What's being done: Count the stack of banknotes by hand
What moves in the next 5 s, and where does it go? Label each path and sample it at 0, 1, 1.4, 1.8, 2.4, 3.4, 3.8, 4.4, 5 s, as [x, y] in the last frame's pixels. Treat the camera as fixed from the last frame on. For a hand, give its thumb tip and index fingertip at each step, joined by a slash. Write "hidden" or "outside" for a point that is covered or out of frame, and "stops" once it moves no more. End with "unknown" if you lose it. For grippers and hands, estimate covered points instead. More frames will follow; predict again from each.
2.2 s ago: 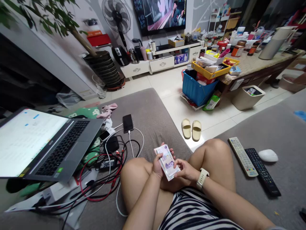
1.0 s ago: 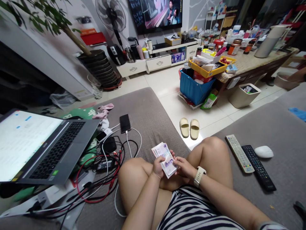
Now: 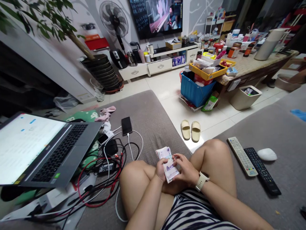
stack of purple banknotes: [168, 164] [168, 165] [168, 165] [168, 165] [168, 165] [176, 162] [174, 150] [173, 151] [168, 144]
left hand: [169, 161]/[173, 153] [170, 161]/[174, 157] [170, 161]/[174, 158] [169, 161]/[173, 158] [169, 160]/[174, 155] [176, 161]/[178, 156] [170, 147]/[170, 146] [172, 150]/[173, 150] [166, 142]/[168, 143]
right hand: [173, 182]/[174, 167] [173, 182]/[173, 168] [174, 182]/[173, 168] [172, 184]/[172, 168] [173, 181]/[172, 168] [175, 152]/[175, 152] [173, 143]/[172, 144] [174, 147]/[174, 148] [170, 146]/[170, 141]

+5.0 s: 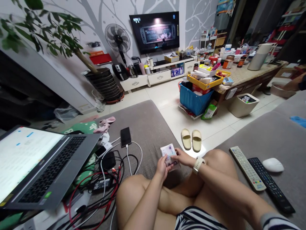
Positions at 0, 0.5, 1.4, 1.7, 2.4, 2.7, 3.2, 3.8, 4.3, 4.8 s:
stack of purple banknotes: [169, 156] [172, 160] [199, 222] outside outside outside outside outside outside outside
left hand: [167, 154]/[169, 154] [171, 159]/[172, 158] [190, 219]/[197, 213] outside outside outside outside outside outside outside
right hand: [171, 158]/[171, 152] [173, 156]/[176, 156] [206, 227]/[197, 210] outside unknown

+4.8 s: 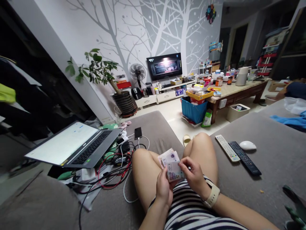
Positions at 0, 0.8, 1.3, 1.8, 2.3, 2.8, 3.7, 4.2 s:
stack of purple banknotes: [171, 165] [172, 166] [174, 169] [172, 167] [161, 142] [155, 143] [156, 141] [162, 149]
left hand: [168, 166]/[172, 163] [173, 167]/[175, 164] [174, 168]/[176, 165] [169, 165]/[171, 162] [158, 142]/[161, 143] [152, 142]/[156, 144] [152, 140]/[156, 142] [159, 145]/[162, 145]
right hand: [180, 163]/[180, 168] [181, 160]/[185, 165] [181, 160]/[184, 166] [182, 159]/[183, 167] [168, 137]/[170, 143] [160, 138]/[162, 143] [162, 136]/[163, 141] [171, 142]/[172, 150]

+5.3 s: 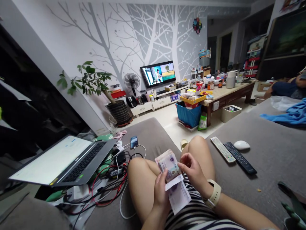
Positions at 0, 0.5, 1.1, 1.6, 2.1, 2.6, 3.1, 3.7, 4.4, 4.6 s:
left hand: [170, 168]/[173, 167] [170, 172]/[172, 168] [164, 170]/[169, 168] [168, 173]/[172, 173] [168, 174]/[170, 174] [166, 173]/[171, 173] [167, 172]/[171, 171] [172, 174]/[172, 168] [167, 172]/[170, 169] [167, 172]/[170, 170]
right hand: [178, 163]/[181, 161] [174, 165]/[180, 171] [175, 169]/[179, 175] [175, 169]/[177, 176] [176, 169]/[177, 176] [177, 168]/[178, 175] [176, 170]/[179, 177] [177, 169]/[181, 166] [178, 169]/[180, 177] [178, 169]/[180, 176]

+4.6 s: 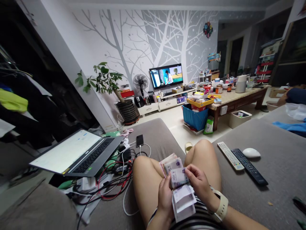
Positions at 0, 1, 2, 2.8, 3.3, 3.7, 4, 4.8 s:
stack of purple banknotes: [178, 183] [179, 184] [180, 184] [179, 184] [179, 184] [179, 183] [179, 183] [170, 167]
left hand: [173, 172]/[176, 170] [174, 172]/[177, 171] [179, 175]/[179, 169] [175, 172]/[178, 169] [175, 172]/[177, 170] [176, 173]/[178, 168] [178, 175]/[178, 168] unknown
right hand: [185, 169]/[186, 177] [186, 170]/[186, 178] [184, 170]/[190, 176] [187, 170]/[187, 177] [187, 170]/[187, 176] [187, 170]/[188, 176] [185, 169]/[188, 173] [173, 159]/[176, 162]

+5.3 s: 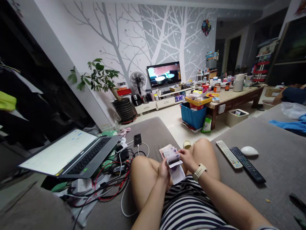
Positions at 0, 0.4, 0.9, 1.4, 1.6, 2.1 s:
stack of purple banknotes: [173, 164] [178, 168] [177, 175] stops
left hand: [169, 157]/[172, 153] [173, 162]/[176, 157] [174, 168]/[177, 164] [170, 166]/[172, 163] [172, 167]/[174, 164] [172, 168]/[174, 163]
right hand: [176, 153]/[177, 156] [184, 156]/[185, 161] [180, 161]/[182, 166] [181, 158]/[181, 168] [179, 160]/[185, 163] [180, 159]/[186, 165]

